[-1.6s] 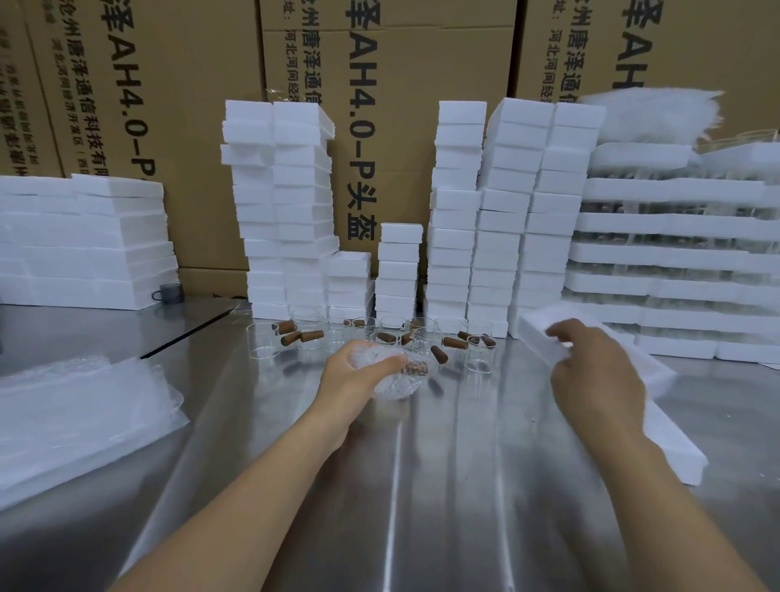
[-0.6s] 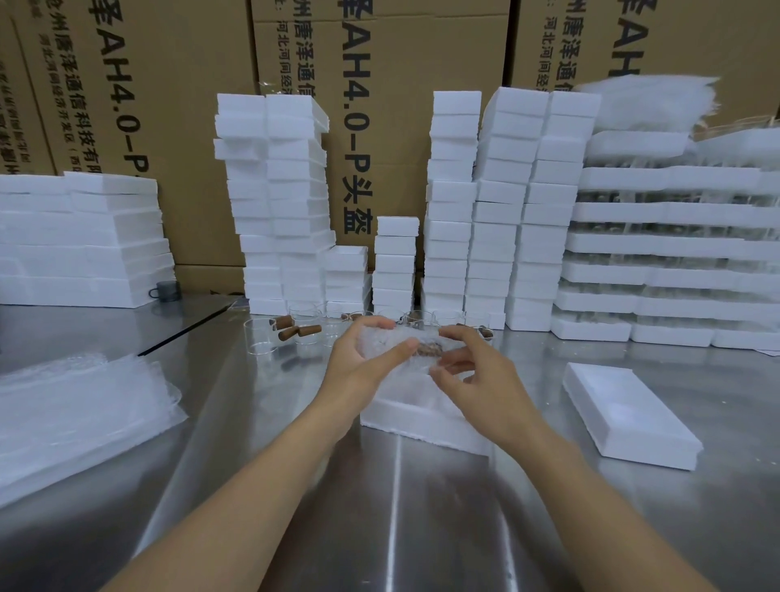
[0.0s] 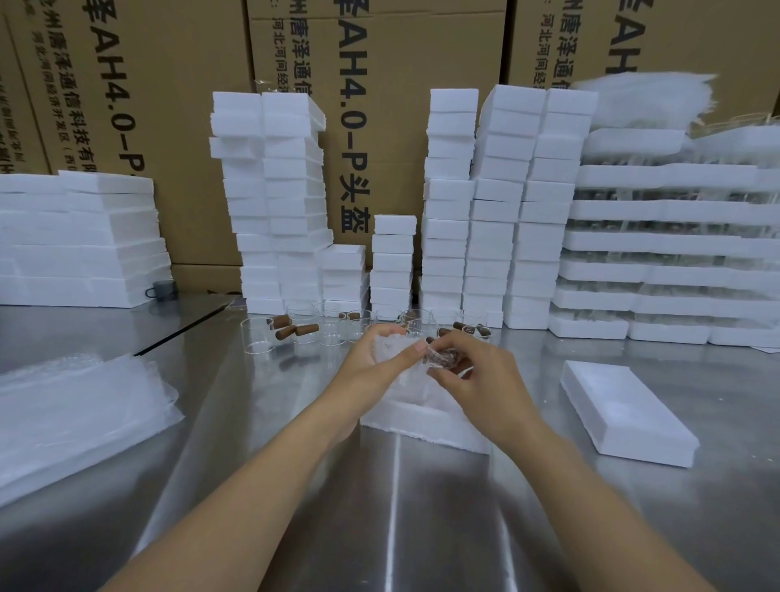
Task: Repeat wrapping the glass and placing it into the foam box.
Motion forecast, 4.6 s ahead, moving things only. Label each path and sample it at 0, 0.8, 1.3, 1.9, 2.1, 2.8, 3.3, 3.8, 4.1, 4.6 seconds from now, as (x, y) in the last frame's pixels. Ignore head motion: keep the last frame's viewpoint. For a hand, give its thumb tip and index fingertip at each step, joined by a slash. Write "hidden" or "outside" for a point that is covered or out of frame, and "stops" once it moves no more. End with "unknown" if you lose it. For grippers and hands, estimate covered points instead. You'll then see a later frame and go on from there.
bubble-wrapped glass with wooden handle: (409, 358) (413, 366) (414, 378) (412, 381) (413, 381) (418, 386) (419, 387) (417, 389) stops
left hand: (424, 339)/(409, 325) (432, 376)/(414, 340) (420, 387)/(412, 354) (428, 382)/(415, 356) (428, 381)/(427, 354) (427, 375)/(419, 366) (426, 370)/(422, 374) (426, 377)/(426, 378) (430, 380)/(428, 377) (396, 344)/(404, 350)
right hand: (430, 369)/(429, 355) (449, 377)/(440, 359) (433, 399)/(436, 381) (421, 387)/(433, 380) (439, 381)/(441, 381) (464, 369)/(465, 379) (513, 367)/(515, 384) (465, 382)/(479, 391) (480, 365)/(485, 378) (586, 393)/(578, 369)

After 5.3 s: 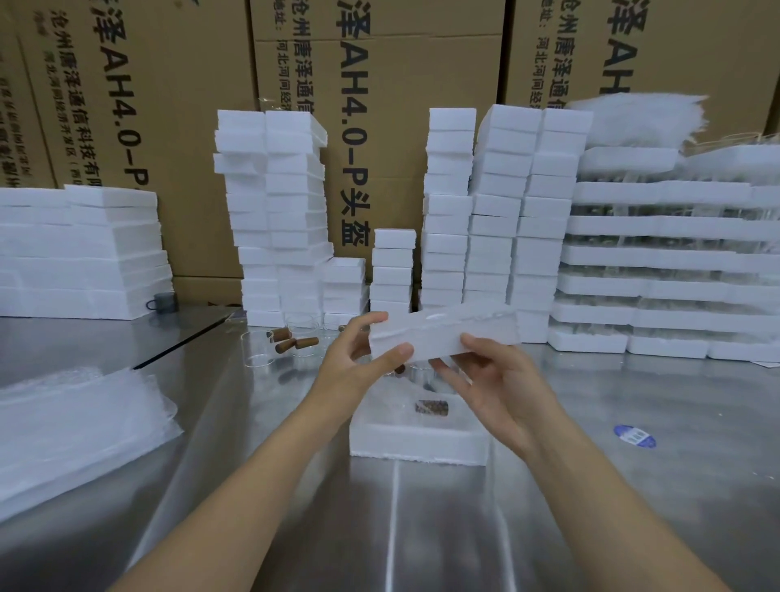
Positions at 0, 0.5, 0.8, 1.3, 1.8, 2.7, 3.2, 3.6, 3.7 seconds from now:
white foam box base: (419, 432) (419, 432) (419, 432) (419, 432) (419, 443) (419, 440) (422, 439) (421, 428) (409, 416)
white foam box lid: (444, 332) (439, 373) (429, 384) (421, 395) (422, 395) (425, 393) (425, 393) (431, 381) (420, 375)
left hand: (410, 345)/(391, 312) (408, 396)/(392, 338) (394, 405)/(384, 347) (379, 427)/(382, 365) (385, 426)/(381, 360) (389, 433)/(379, 364) (391, 368)/(378, 383) (390, 360)/(384, 370) (383, 349)/(376, 354)
right hand: (459, 338)/(451, 323) (492, 356)/(490, 376) (481, 368)/(479, 387) (469, 371)/(465, 385) (467, 372)/(462, 386) (464, 374)/(462, 384) (463, 373)/(462, 386) (472, 374)/(467, 378) (468, 372)/(463, 373)

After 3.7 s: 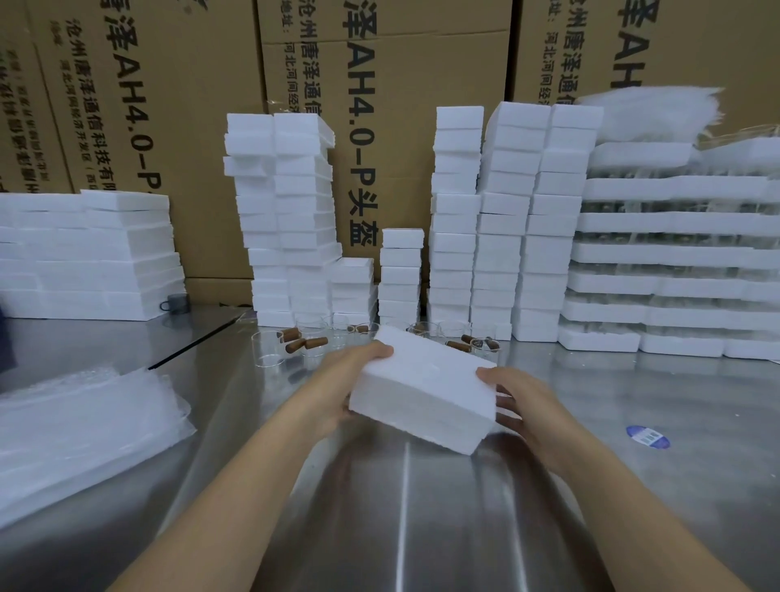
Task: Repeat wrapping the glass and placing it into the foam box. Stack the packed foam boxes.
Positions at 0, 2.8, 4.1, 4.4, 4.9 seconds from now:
white foam box base: (418, 416) hidden (403, 220) stops
white foam box lid: (429, 375) hidden (402, 201) stops

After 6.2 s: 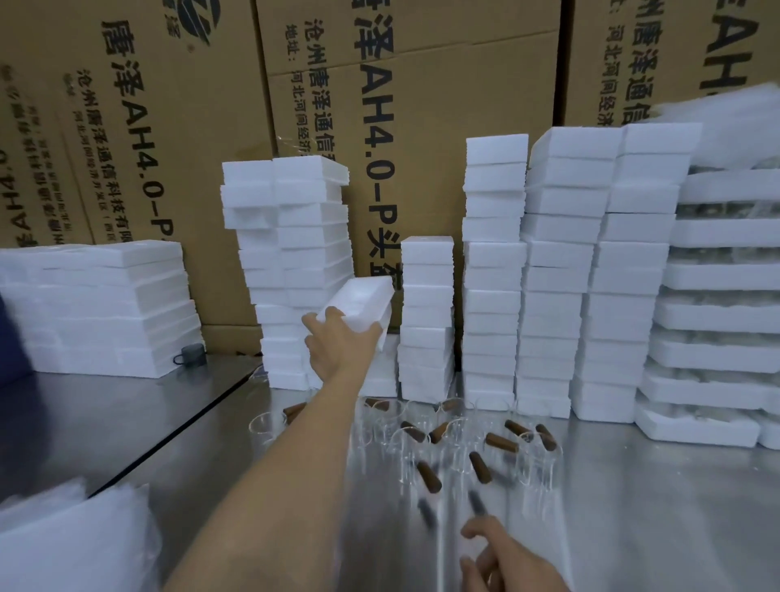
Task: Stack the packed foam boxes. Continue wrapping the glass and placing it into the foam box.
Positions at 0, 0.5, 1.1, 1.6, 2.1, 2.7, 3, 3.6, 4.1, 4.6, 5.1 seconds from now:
white foam box half: hidden (392, 427) outside outside outside outside outside outside (625, 583) outside outside
white foam box half: hidden (425, 475) outside outside outside outside outside outside outside outside outside
clear bubble wrap bag: hidden hidden hidden hidden outside outside (243, 568) outside outside outside outside

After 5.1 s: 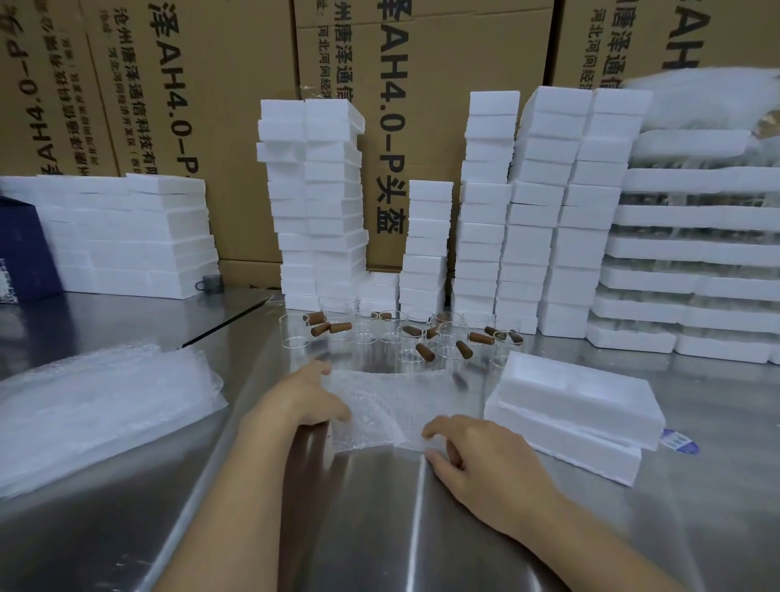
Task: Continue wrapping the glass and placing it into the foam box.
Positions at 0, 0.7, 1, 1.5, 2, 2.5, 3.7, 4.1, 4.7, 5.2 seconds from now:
clear bubble wrap bag: (390, 411) (385, 405) (363, 402) stops
glass cup with wooden handle: (411, 352) (411, 352) (411, 352) (406, 348) (412, 312) (453, 304) (438, 306) (438, 325) (435, 340) (436, 330)
left hand: (346, 418)/(329, 368) (337, 373)/(340, 331) (437, 413)/(436, 397) (440, 414)/(428, 396) (430, 372)/(424, 365) (435, 348)/(431, 310) (446, 342)/(458, 339) (423, 345)/(436, 357) (445, 378)/(417, 329) (430, 342)/(420, 335)
right hand: (428, 446)/(423, 432) (442, 437)/(441, 438) (432, 381)/(417, 364) (420, 343)/(424, 344) (426, 330)/(426, 347) (457, 343)/(456, 341) (447, 333)/(426, 346) (441, 353)/(425, 351) (458, 356)/(448, 362) (453, 335)/(455, 337)

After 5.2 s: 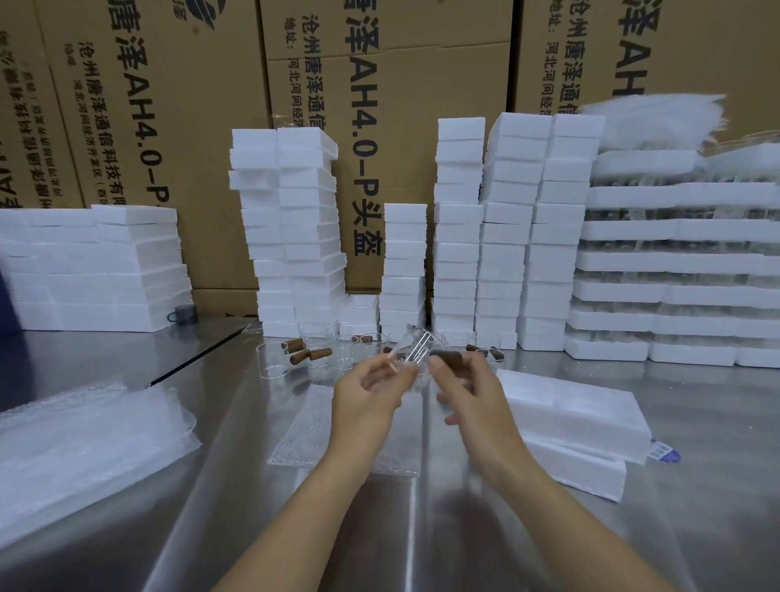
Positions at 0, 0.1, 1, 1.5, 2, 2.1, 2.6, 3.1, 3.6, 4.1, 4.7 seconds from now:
clear bubble wrap bag: (341, 432) (341, 432) (341, 432) (341, 432) (337, 426) (337, 424) (339, 426) (352, 407) (414, 357) (421, 378) (448, 396)
glass cup with wooden handle: (417, 353) (412, 349) (425, 356) (390, 374) (430, 369) (428, 373) (418, 365) (406, 410) (416, 391) (391, 386) (407, 381)
left hand: (412, 365)/(401, 358) (400, 355)/(409, 365) (408, 348)/(424, 374) (363, 358)/(404, 387) (406, 426)/(393, 433) (394, 408)/(389, 422) (385, 410)/(392, 423) (403, 374)/(408, 377) (475, 414)/(478, 414) (395, 345)/(382, 323) (422, 347)/(419, 347)
right hand: (433, 357)/(436, 359) (412, 379)/(435, 348) (425, 379)/(447, 336) (403, 406)/(411, 408) (435, 395)/(448, 425) (434, 399)/(445, 428) (420, 391)/(418, 413) (422, 420)/(428, 449) (447, 404)/(441, 403) (424, 397)/(411, 392) (424, 409)/(413, 407)

